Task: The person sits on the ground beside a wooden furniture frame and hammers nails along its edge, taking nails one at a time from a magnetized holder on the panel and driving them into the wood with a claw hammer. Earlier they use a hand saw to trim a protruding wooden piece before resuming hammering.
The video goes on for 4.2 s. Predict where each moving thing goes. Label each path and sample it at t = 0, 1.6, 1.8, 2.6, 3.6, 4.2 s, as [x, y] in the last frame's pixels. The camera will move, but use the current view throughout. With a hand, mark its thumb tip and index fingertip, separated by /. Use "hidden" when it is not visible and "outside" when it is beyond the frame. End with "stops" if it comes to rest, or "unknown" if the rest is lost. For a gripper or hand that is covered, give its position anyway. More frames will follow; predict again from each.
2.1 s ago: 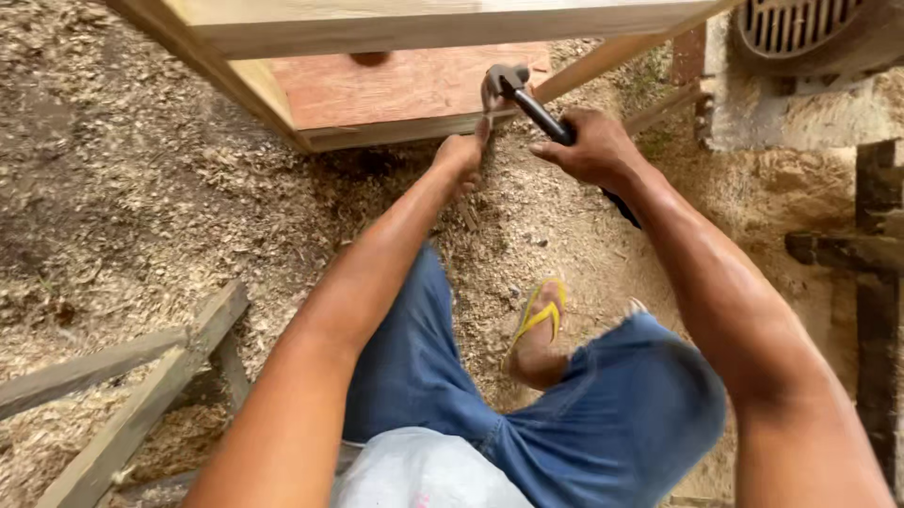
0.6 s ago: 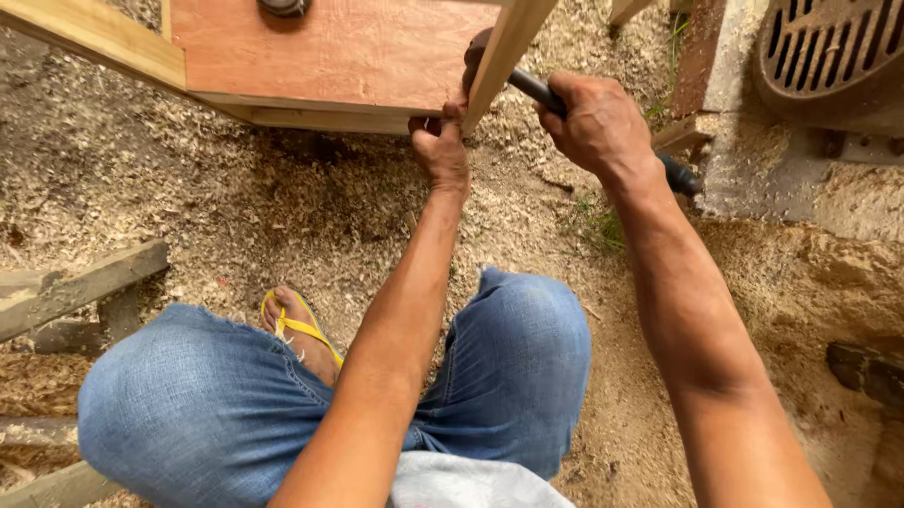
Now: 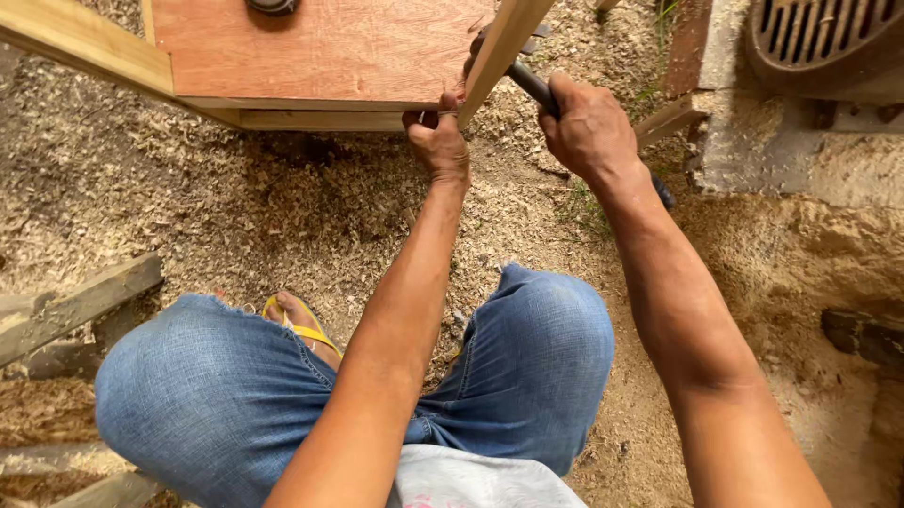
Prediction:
claw hammer with black handle: [554, 104] [427, 126] [438, 122] [486, 186] [487, 183] [484, 179]
right hand: [545, 105]/[555, 115] [411, 122]/[428, 134] [425, 123]/[443, 138] [469, 174]/[486, 184] stops

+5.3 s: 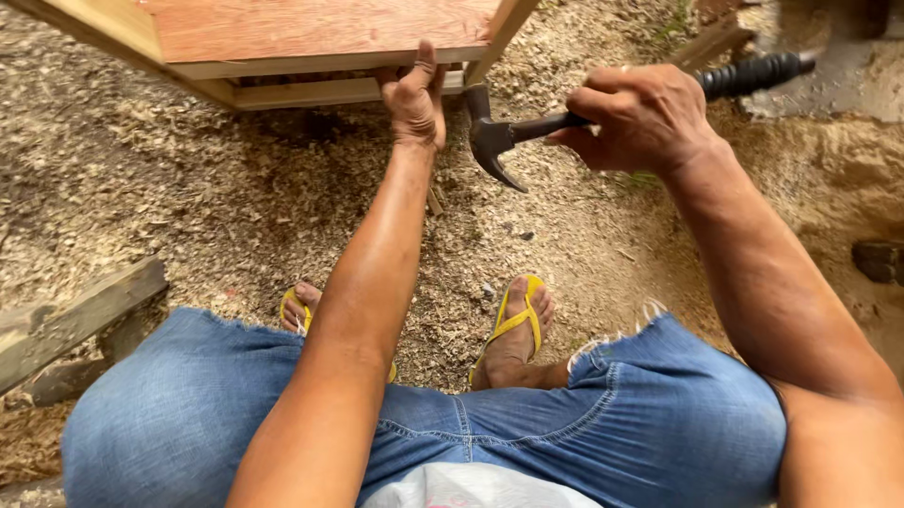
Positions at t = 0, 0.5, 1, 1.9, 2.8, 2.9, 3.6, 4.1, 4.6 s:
claw hammer with black handle: [607, 110] [616, 83] [618, 66] [623, 33] [559, 59] [550, 81] [534, 86] [555, 66] [536, 81]
left hand: [427, 46]/[428, 74] [435, 38]/[436, 60] [443, 27]/[411, 45] [448, 23]/[382, 37] [448, 25]/[372, 38] [447, 27]/[375, 36] [441, 26]/[390, 41] [442, 24]/[412, 46] [443, 23]/[409, 38]
right hand: [555, 135]/[593, 118] [555, 113]/[597, 89] [561, 97]/[606, 83] [624, 41]/[621, 78] [555, 72]/[549, 81] [545, 74]/[547, 92] [531, 84]/[537, 102] [552, 80]/[549, 97] [530, 74]/[532, 87]

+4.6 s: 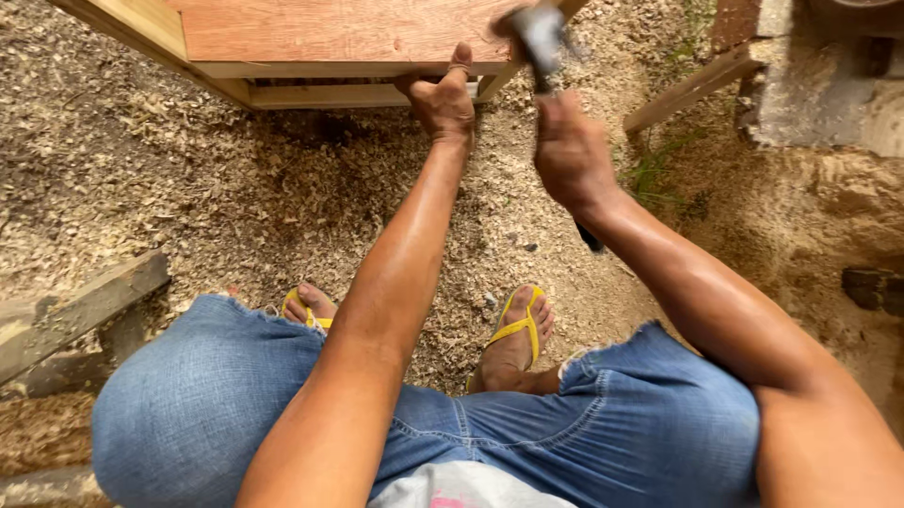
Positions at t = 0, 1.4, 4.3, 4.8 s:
claw hammer with black handle: [552, 104] [448, 58] [543, 76] [546, 68]
right hand: [548, 98]/[547, 109] [427, 39]/[444, 68] [505, 54]/[521, 62] [503, 25]/[519, 61]

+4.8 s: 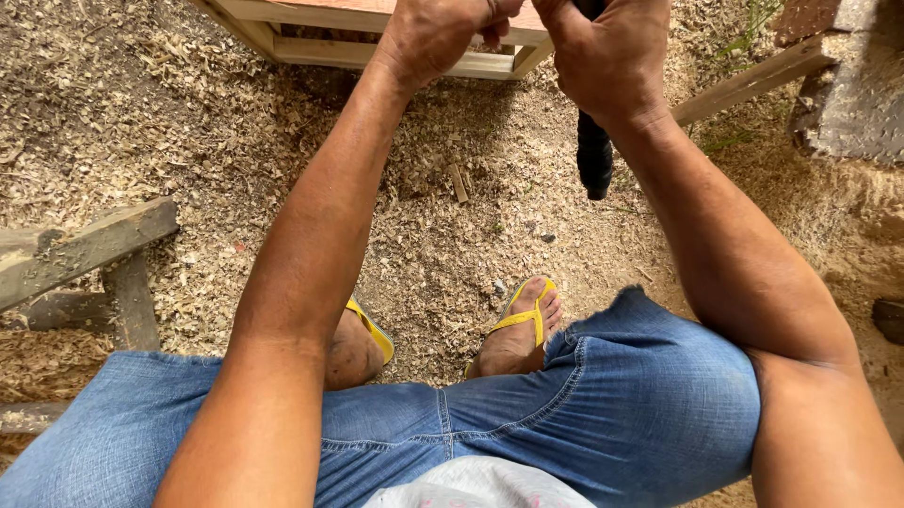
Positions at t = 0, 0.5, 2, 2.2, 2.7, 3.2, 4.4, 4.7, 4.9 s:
claw hammer with black handle: [589, 35] [583, 42] [570, 50] [567, 57] [582, 46] [541, 72] [393, 19] [376, 10] [357, 1]
left hand: outside/[510, 19] outside outside/[462, 16] [463, 2]/[460, 20] [450, 14]/[443, 10] [440, 10]/[442, 1] outside outside/[250, 5] outside
right hand: outside/[560, 25] [558, 16]/[566, 42] [557, 51]/[563, 56] [562, 57]/[569, 63] [559, 42]/[556, 27] [544, 66]/[548, 73] [367, 12]/[375, 6] [351, 9]/[358, 7] outside

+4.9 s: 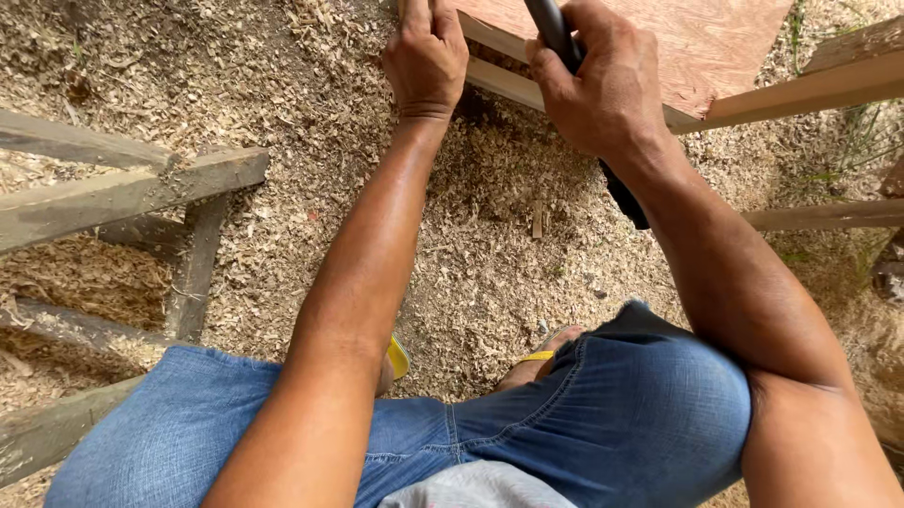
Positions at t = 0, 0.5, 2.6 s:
claw hammer with black handle: [569, 56] [562, 37] [507, 47]
right hand: [544, 44]/[551, 41] [537, 23]/[537, 30] [516, 34]/[513, 30]

